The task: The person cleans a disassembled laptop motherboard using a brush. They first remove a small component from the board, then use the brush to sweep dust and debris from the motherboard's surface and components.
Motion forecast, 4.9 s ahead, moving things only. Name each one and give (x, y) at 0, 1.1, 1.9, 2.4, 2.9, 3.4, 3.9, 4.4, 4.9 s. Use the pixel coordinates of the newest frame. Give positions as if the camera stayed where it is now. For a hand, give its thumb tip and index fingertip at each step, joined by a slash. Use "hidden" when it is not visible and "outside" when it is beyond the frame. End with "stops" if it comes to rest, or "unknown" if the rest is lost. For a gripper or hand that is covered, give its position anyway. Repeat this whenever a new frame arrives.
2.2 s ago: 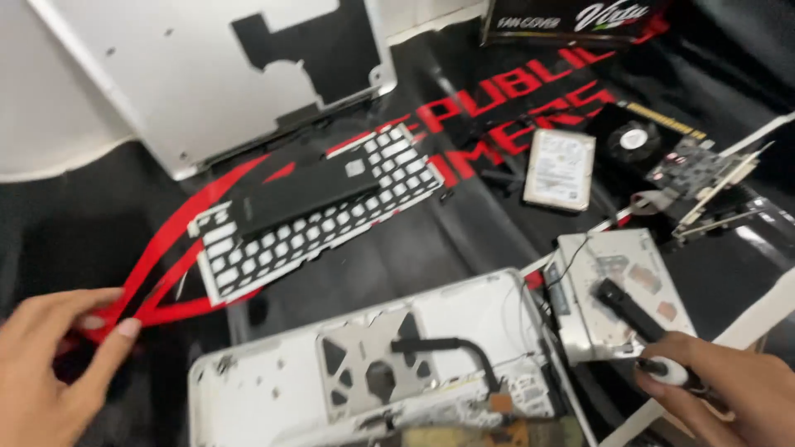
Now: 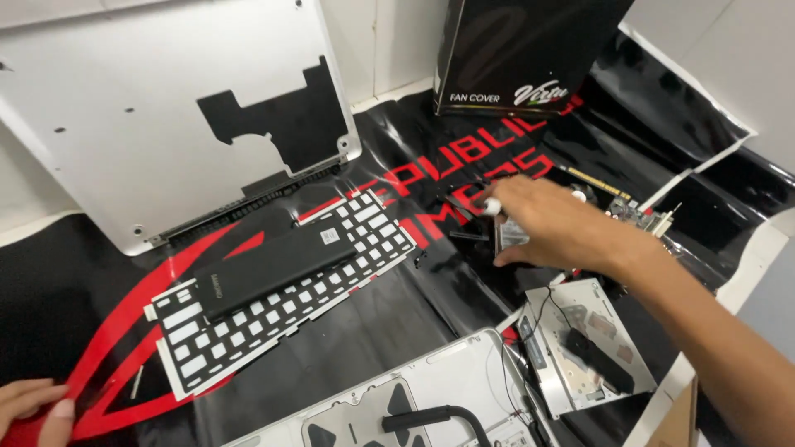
black and white screwdriver: (499, 207) hidden (592, 252) (540, 226) (444, 231) (467, 205) (340, 301) (284, 317) outside
black and white keyboard sheet: (286, 304) (286, 304) (286, 304) (286, 304) (296, 272) (273, 255) (266, 253) (265, 252) (276, 288)
flat black power bank: (276, 267) (276, 267) (276, 267) (276, 267) (280, 252) (270, 242) (268, 238) (264, 238) (286, 254)
laptop hard drive with white label: (512, 236) (519, 219) stops

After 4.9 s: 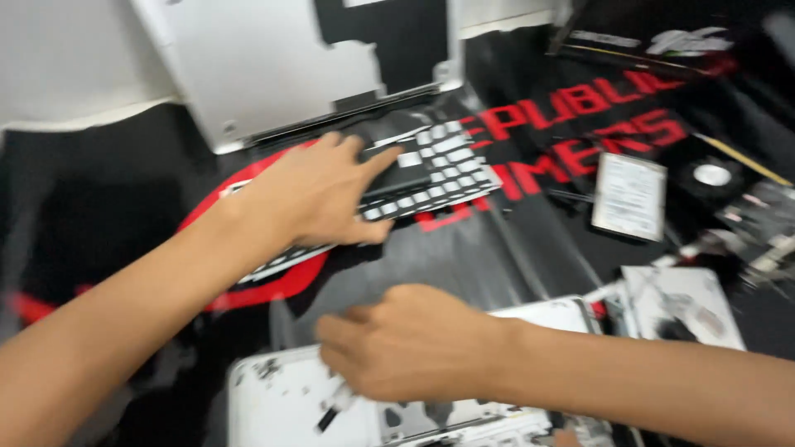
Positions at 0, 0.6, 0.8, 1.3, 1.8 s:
black and white screwdriver: (345, 395) (595, 198) (646, 184) (774, 136) outside
black and white keyboard sheet: (370, 209) (406, 205) (511, 198) stops
flat black power bank: (379, 178) (391, 176) (400, 177) (426, 182) (426, 182)
laptop hard drive with white label: (629, 196) (628, 194) (627, 194) (729, 141) outside
left hand: (388, 229)/(396, 151) (392, 232)/(387, 149) (462, 241)/(461, 166) (653, 342)/(637, 267) (680, 416)/(701, 288)
right hand: (344, 356)/(362, 359) (563, 219)/(574, 203) (611, 225)/(642, 186) (702, 192)/(737, 148) (772, 206)/outside

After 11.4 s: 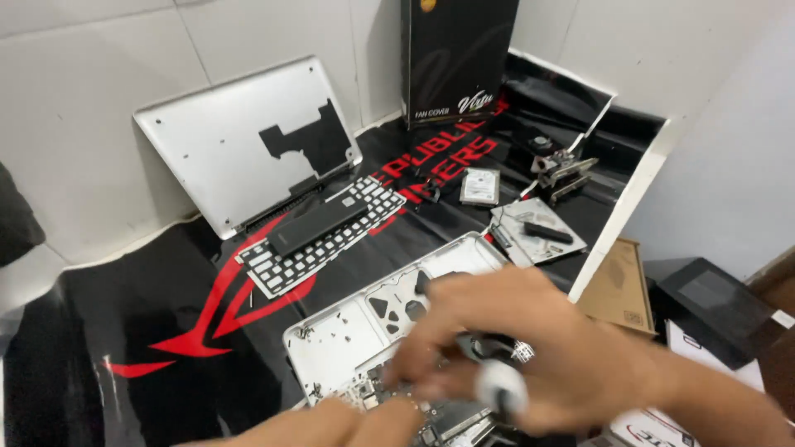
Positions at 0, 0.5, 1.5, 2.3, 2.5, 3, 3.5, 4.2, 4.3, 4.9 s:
black and white screwdriver: (494, 372) (595, 440) (524, 431) (552, 441) (568, 418) (531, 383) (455, 379) (419, 372) (416, 372) (416, 393)
right hand: (411, 375)/(409, 380) outside/(522, 434) (516, 432)/(505, 406) outside/(532, 418) (551, 437)/(582, 388) (523, 398)/(552, 331) (452, 406)/(439, 342) (415, 398)/(397, 348) (413, 398)/(394, 351) (388, 437)/(423, 370)

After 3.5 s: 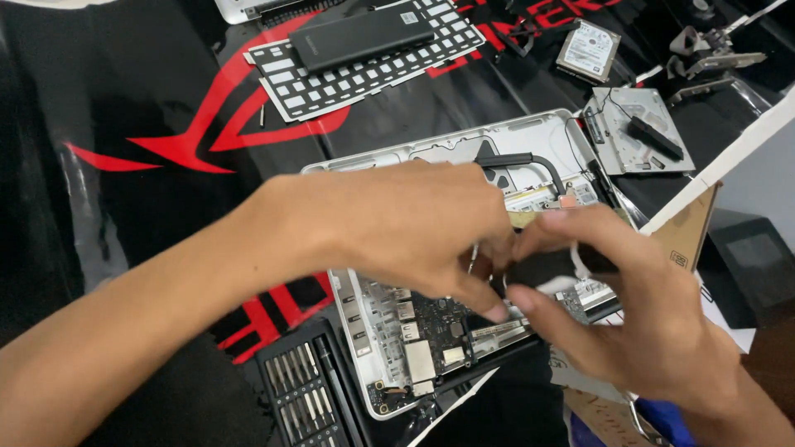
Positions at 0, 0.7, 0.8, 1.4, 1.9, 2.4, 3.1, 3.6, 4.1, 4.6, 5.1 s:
black and white screwdriver: (542, 271) (491, 248) (487, 248) (465, 269) (454, 273) (452, 267) (489, 258) (484, 234) (487, 239) (477, 231) (437, 175)
left hand: (498, 323)/(473, 290) (455, 301)/(440, 284) (452, 300)/(441, 281) (400, 305)/(454, 261) (397, 303)/(442, 257) (401, 301)/(443, 265) (438, 304)/(438, 267) (433, 311)/(434, 279) (435, 310)/(428, 276) (445, 292)/(405, 249) (435, 258)/(436, 244)
right hand: (519, 298)/(544, 219) (472, 276)/(478, 211) (469, 276)/(473, 214) (422, 307)/(485, 246) (487, 274)/(481, 298) (472, 287)/(432, 273) (529, 319)/(455, 284) (510, 267)/(456, 268) (539, 266)/(465, 269) (501, 256)/(466, 174) (434, 278)/(450, 258)

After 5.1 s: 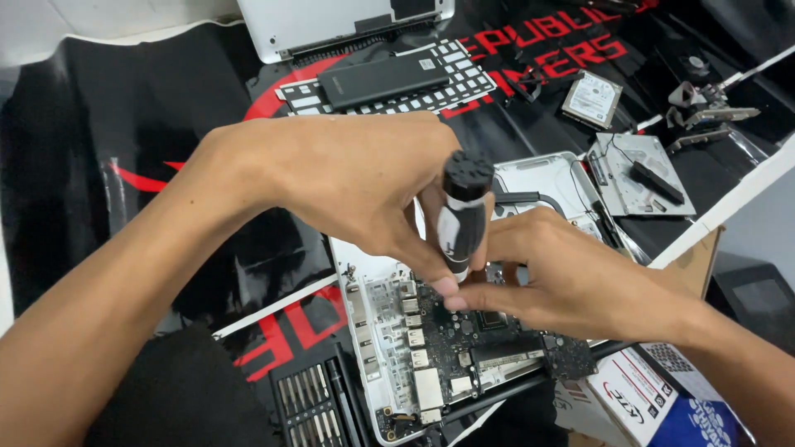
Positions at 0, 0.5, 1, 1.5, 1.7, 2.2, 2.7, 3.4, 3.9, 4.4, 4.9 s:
black and white screwdriver: (461, 221) (426, 115) (451, 116) (524, 183) (532, 199) (524, 228) (517, 240) (526, 244) (507, 246) (510, 238) (509, 248)
left hand: (458, 299)/(457, 284) (432, 246)/(408, 214) (423, 247)/(360, 191) (475, 266)/(445, 231) (495, 259)/(461, 237) (505, 278)/(486, 260) (505, 283)/(481, 268) (467, 314)/(473, 271) (465, 316)/(466, 276) (467, 314)/(465, 271) (507, 284)/(491, 259)
right hand: (451, 315)/(466, 295) (424, 241)/(418, 241) (421, 211)/(418, 210) (541, 67)/(487, 34) (517, 268)/(514, 132) (518, 256)/(507, 218) (524, 269)/(511, 244) (530, 267)/(523, 243) (478, 273)/(531, 241) (486, 276)/(492, 235) (606, 244)/(504, 239)

